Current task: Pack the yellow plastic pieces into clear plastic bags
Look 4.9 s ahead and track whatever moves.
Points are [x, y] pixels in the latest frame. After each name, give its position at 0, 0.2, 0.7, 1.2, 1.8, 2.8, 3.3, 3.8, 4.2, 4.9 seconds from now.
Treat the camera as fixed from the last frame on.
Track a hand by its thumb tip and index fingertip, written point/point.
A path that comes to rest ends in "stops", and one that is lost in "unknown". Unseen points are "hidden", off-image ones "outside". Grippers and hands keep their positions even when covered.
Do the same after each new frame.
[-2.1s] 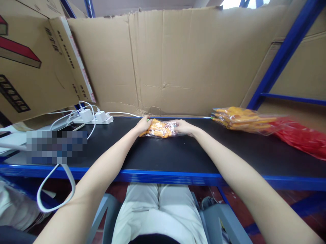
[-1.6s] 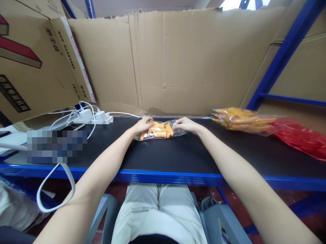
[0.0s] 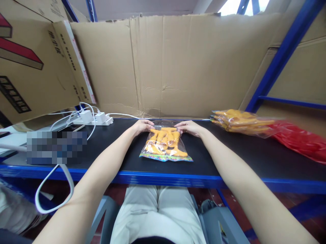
clear plastic bag with colorful header: [166, 143] [166, 143] [165, 142] [164, 144] [165, 148] hidden hidden [238, 109] stops
bunch of yellow plastic pieces: [165, 143] [165, 142] [164, 141] [164, 143] [166, 147] hidden hidden [238, 109] stops
left hand: [153, 126]/[153, 125] [152, 128]/[153, 128] [149, 129]/[152, 132] [153, 126]/[154, 129] [157, 125]/[159, 128] [151, 130]/[152, 127] [151, 130]/[152, 127] [151, 130]/[152, 127] [151, 130]/[152, 128] [125, 118]/[129, 120]
right hand: [178, 129]/[175, 128] [179, 130]/[178, 129] [177, 128]/[179, 132] [169, 130]/[170, 129] [168, 132]/[167, 134] unknown

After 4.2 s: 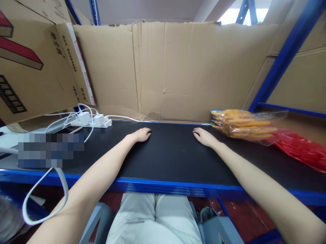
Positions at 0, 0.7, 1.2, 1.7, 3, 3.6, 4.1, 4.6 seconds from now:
clear plastic bag with colorful header: [244, 117] [244, 117] [244, 117] [244, 117] [244, 117] [242, 116] [238, 117] [200, 128]
bunch of yellow plastic pieces: [243, 118] [243, 118] [243, 118] [243, 118] [243, 118] [243, 117] [238, 117] [200, 128]
left hand: [151, 134]/[152, 131] [124, 122]/[128, 123] [71, 124]/[69, 128] unknown
right hand: [195, 134]/[191, 132] [195, 134]/[193, 132] [195, 134]/[193, 132] [196, 134]/[194, 132] [229, 116]/[217, 118] [227, 118]/[215, 122] [217, 121]/[212, 124] [192, 130]/[188, 133]

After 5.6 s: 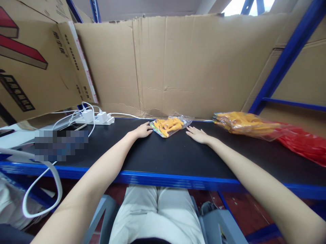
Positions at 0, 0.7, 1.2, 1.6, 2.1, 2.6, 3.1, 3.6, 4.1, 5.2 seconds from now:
clear plastic bag with colorful header: [170, 125] [171, 126] [170, 125] [166, 122] [167, 122] [168, 121] [169, 120] [170, 120] [170, 122] [169, 114]
left hand: [152, 131]/[154, 129] [159, 133]/[157, 132] [159, 131]/[157, 129] [163, 135]/[157, 134] [156, 126]/[156, 126] [158, 122]/[157, 121] [158, 120]/[157, 122] [159, 120]/[158, 120] [161, 124]/[162, 126] [161, 117]/[162, 114]
right hand: [186, 132]/[187, 128] [183, 130]/[184, 127] [171, 138]/[168, 128] [174, 135]/[170, 131] [178, 124]/[176, 126] [182, 121]/[181, 124] [182, 117]/[184, 120] [183, 114]/[185, 115] [181, 119]/[181, 119] [186, 110]/[183, 107]

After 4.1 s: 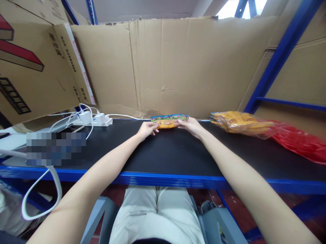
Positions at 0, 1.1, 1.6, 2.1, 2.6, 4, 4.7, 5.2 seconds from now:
clear plastic bag with colorful header: [168, 122] [167, 115] [163, 112] [164, 116] [165, 122] [169, 124] [167, 126] [167, 132]
left hand: [159, 125]/[160, 126] [159, 117]/[160, 115] [145, 110]/[148, 106] [148, 109]/[147, 102] [153, 122]/[154, 110] [153, 117]/[152, 121] [150, 115]/[148, 117] [145, 111]/[148, 115]
right hand: [178, 119]/[178, 119] [183, 110]/[180, 108] [184, 110]/[176, 112] [185, 109]/[182, 121] [179, 114]/[179, 116] [182, 113]/[185, 117] [180, 114]/[180, 116] [177, 116]/[176, 115]

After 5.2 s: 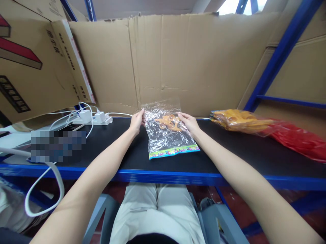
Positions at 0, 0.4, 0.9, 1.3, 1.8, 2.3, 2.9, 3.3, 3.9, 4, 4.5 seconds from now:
clear plastic bag with colorful header: [168, 130] [172, 121] [172, 120] [169, 121] [167, 123] [169, 121] [163, 116] [162, 116] [161, 120] [161, 120] [166, 113]
left hand: [145, 109]/[148, 113] [160, 124]/[159, 128] [158, 122]/[155, 124] [155, 120]/[153, 123] [150, 116]/[150, 122] [152, 116]/[151, 121] [146, 115]/[146, 121] [147, 115]/[146, 119] [145, 117]/[145, 121] [145, 116]/[144, 120] [166, 130]/[171, 119]
right hand: [177, 114]/[177, 113] [186, 109]/[185, 109] [188, 109]/[187, 110] [184, 111]/[182, 112] [182, 112]/[181, 114] [184, 110]/[183, 112] [172, 124]/[177, 128] [172, 125]/[177, 129] [170, 130]/[173, 134] [170, 129]/[174, 134] [172, 122]/[172, 126]

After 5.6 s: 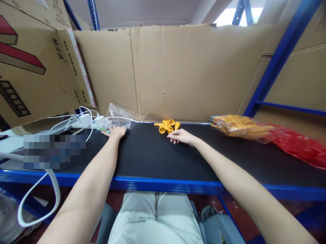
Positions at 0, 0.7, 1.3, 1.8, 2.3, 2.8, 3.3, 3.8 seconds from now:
clear bag of yellow plastic pieces: [239, 123] [239, 123] [239, 123] [239, 124] [238, 124] [226, 117] [185, 115] [173, 122]
left hand: [125, 127]/[123, 127] [130, 128]/[129, 126] [135, 129]/[132, 128] [137, 126]/[136, 124] [154, 130]/[157, 124] [160, 135]/[165, 128] [161, 129]/[156, 112] [157, 126]/[161, 112]
right hand: [168, 137]/[168, 139] [171, 129]/[171, 131] [230, 121]/[219, 122] unknown

